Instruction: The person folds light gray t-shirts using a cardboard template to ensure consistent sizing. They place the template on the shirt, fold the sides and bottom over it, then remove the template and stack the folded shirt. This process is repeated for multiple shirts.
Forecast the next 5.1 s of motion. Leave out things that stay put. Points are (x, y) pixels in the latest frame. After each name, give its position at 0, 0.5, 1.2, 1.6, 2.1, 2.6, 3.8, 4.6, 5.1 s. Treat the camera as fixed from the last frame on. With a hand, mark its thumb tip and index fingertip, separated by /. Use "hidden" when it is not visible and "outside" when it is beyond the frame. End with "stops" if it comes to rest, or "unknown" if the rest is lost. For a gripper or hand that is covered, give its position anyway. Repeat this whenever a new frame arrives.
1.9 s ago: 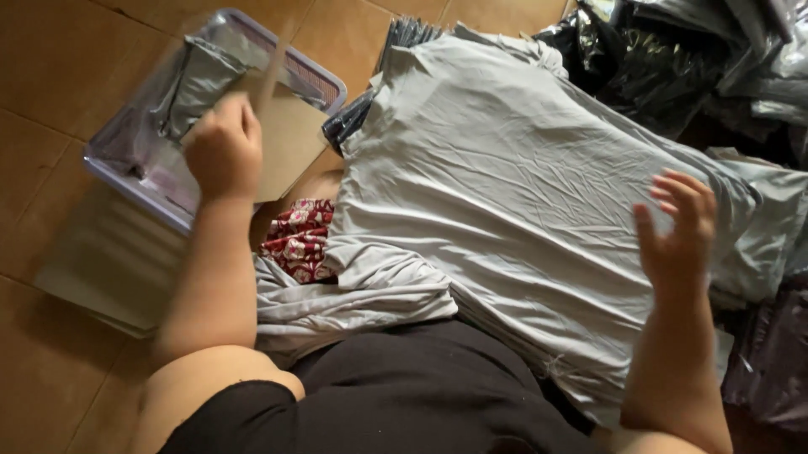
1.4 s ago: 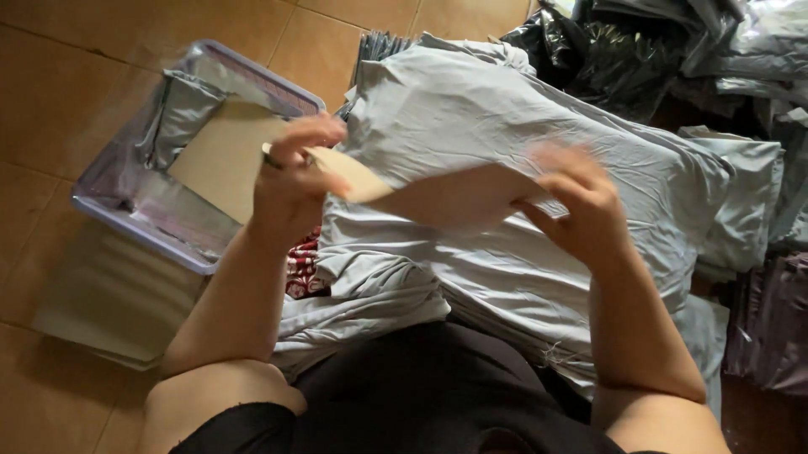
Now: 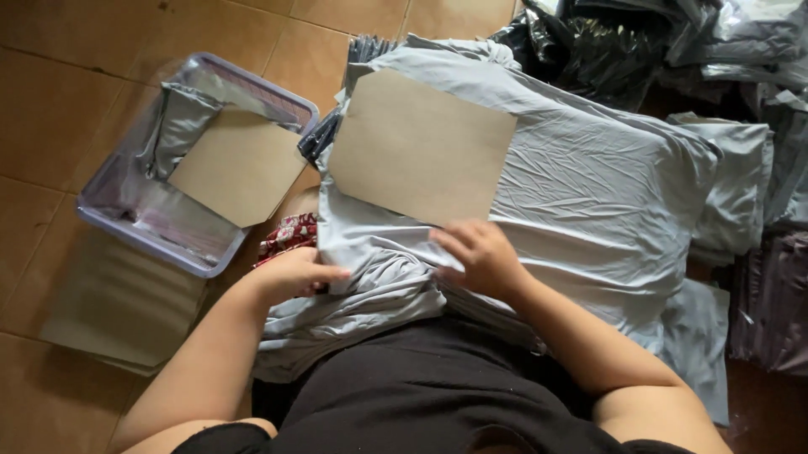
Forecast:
light gray t-shirt: (511, 204) (513, 211) (515, 212) (526, 198) (521, 172) (525, 166) (505, 202) (494, 174) (491, 186)
left hand: (352, 267)/(347, 268) (343, 262)/(342, 265) (262, 326)/(234, 318) (267, 282)/(281, 289) (430, 90)/(420, 54) (422, 173)/(442, 148) (417, 263)/(430, 211) (403, 134)/(406, 98) (396, 131)/(404, 93)
right hand: (435, 269)/(430, 234) (454, 265)/(443, 251) (485, 277)/(467, 264) (697, 347)/(692, 324) (689, 246)/(693, 242) (704, 244)/(723, 240) (675, 305)/(664, 276) (482, 128)/(491, 126) (504, 34)/(489, 28)

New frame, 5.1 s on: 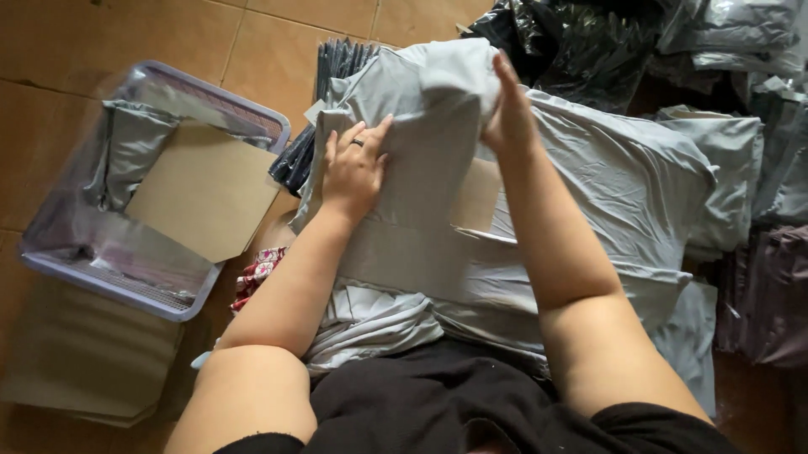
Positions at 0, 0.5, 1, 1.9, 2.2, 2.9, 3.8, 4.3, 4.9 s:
light gray t-shirt: (490, 221) (491, 220) (500, 221) (503, 222) (497, 220) (502, 213) (497, 212) (500, 223) (502, 240)
left hand: (383, 159)/(390, 120) (391, 156)/(391, 127) (374, 152)/(388, 143) (425, 164)/(412, 144) (424, 166)/(415, 153) (367, 48)/(373, 45) (404, 39)/(385, 55) (384, 95)/(381, 92) (357, 228)/(349, 225)

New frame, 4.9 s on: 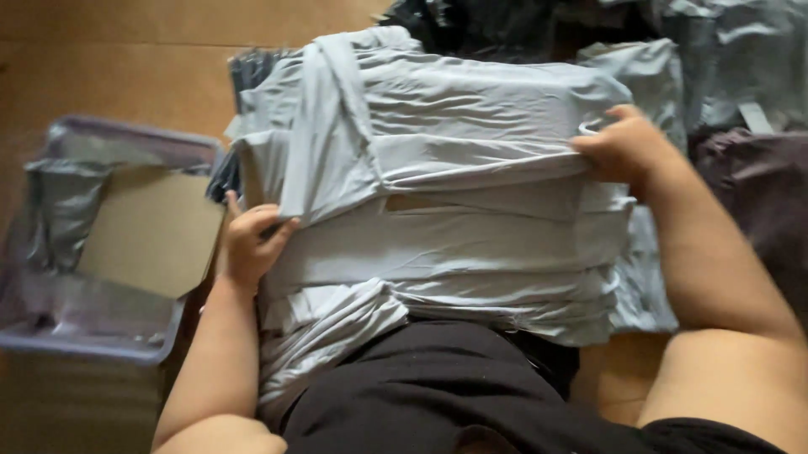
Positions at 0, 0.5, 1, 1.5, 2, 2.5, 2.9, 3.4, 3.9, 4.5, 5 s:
light gray t-shirt: (436, 202) (442, 203) (429, 204) (419, 206) (414, 205) (426, 216) (440, 215) (438, 217) (457, 211) (447, 211) (438, 217)
left hand: (296, 223)/(287, 222) (293, 225)/(275, 237) (291, 228)/(280, 231) (293, 231)/(291, 228) (290, 229)/(288, 223) (281, 239)/(297, 232) (305, 198)/(307, 196) (390, 192)/(407, 178) (444, 259)/(460, 195) stops
right hand: (592, 166)/(581, 149) (633, 247)/(650, 210) (615, 173)/(622, 165) (363, 66)/(367, 70) (392, 24)/(379, 31) (746, 127)/(747, 113) (672, 205)/(689, 189) (608, 207)/(610, 207) (697, 197)/(693, 209) (595, 198)/(609, 179) (612, 190)/(608, 170)

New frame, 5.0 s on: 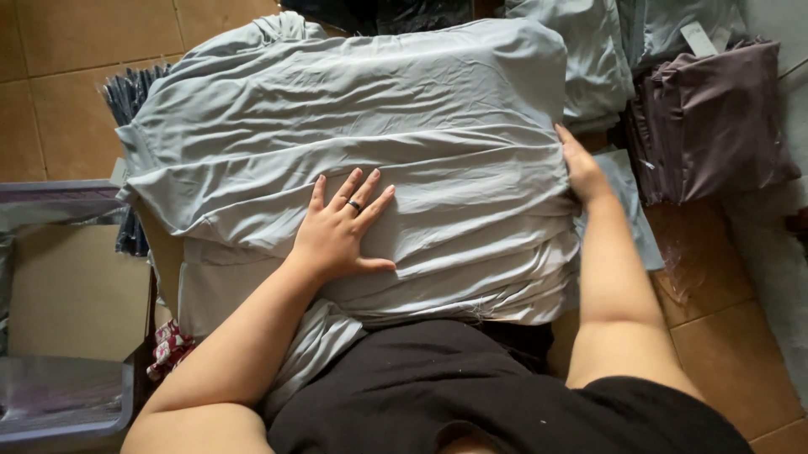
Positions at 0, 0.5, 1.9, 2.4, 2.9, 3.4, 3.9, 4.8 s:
light gray t-shirt: (385, 212) (384, 213) (371, 214) (364, 205) (361, 194) (361, 198) (337, 207) (262, 243)
left hand: (394, 270)/(394, 189) (395, 270)/(394, 192) (394, 265)/(393, 195) (470, 127)/(491, 114) (513, 133)/(517, 132) (540, 134)/(569, 106) (525, 173)/(512, 165) (187, 255)/(169, 220)
right hand: (563, 146)/(556, 124) (590, 141)/(589, 132) (502, 188)/(522, 148) (545, 223)/(546, 223) (520, 225)/(534, 231) (534, 195)/(547, 183) (499, 223)/(504, 210) (388, 236)/(380, 214)

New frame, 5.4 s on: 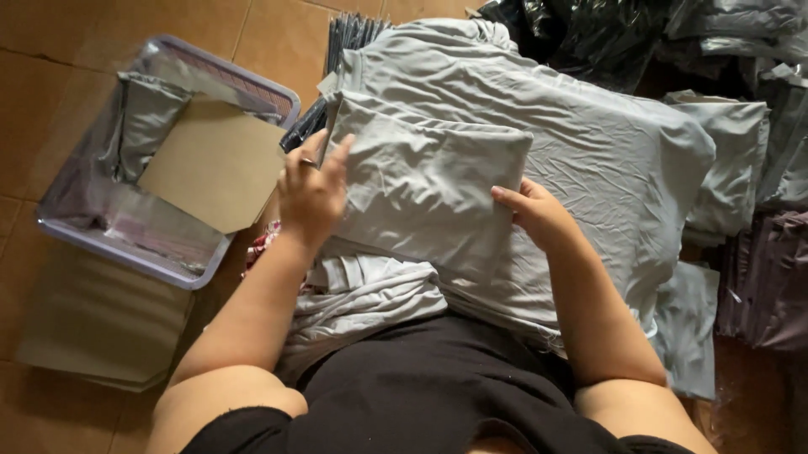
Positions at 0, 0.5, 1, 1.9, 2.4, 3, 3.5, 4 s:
light gray t-shirt: (423, 187) (426, 185) (548, 173) (687, 331) (684, 318) stops
brown cardboard template: (212, 164) (212, 164) (212, 164) (212, 164) (212, 164) (212, 164) (200, 154) (192, 157)
left hand: (339, 171)/(354, 144) (386, 182)/(382, 139) (442, 120)/(449, 66) (491, 171)/(504, 141) (491, 169)/(501, 138) (400, 156)/(391, 110) (255, 191)/(222, 171) (221, 184)/(226, 184)
right hand: (494, 191)/(489, 182) (474, 210)/(472, 200) (601, 267)/(585, 252) (663, 361)/(657, 366) (681, 306)/(727, 303) (606, 166)/(622, 137) (656, 186)/(678, 166) (590, 174)/(605, 150)

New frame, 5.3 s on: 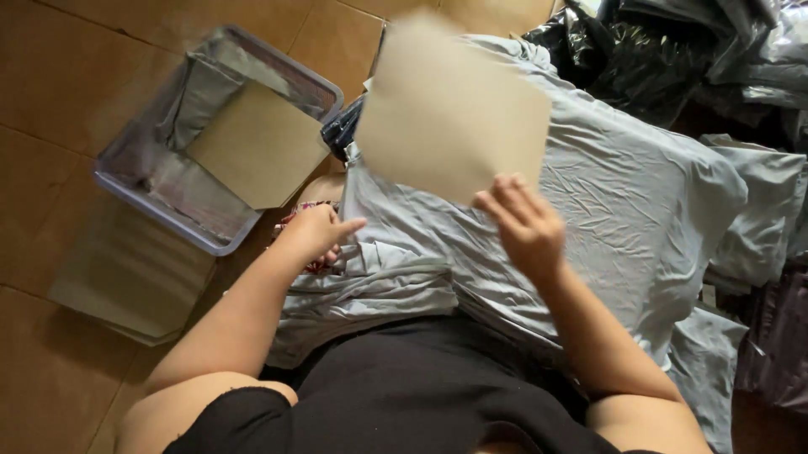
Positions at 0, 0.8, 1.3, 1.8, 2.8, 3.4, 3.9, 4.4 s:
brown cardboard template: (452, 116) (459, 141) (516, 132) stops
light gray t-shirt: (537, 208) (535, 207) (530, 210) (527, 214) (542, 203) (520, 191) (522, 189) (529, 181)
left hand: (362, 219)/(342, 235) (367, 242)/(360, 237) (352, 208)/(359, 208) (358, 213)/(370, 217) (400, 60)/(406, 51) (486, 156)/(495, 120) (426, 205)/(460, 181) (438, 181)/(458, 168)
right hand: (495, 205)/(481, 198) (485, 224)/(467, 212) (458, 256)/(461, 223) (473, 269)/(464, 250) (778, 285)/(775, 281) (727, 247)/(731, 241) (657, 295)/(672, 264) (695, 290)/(682, 259)

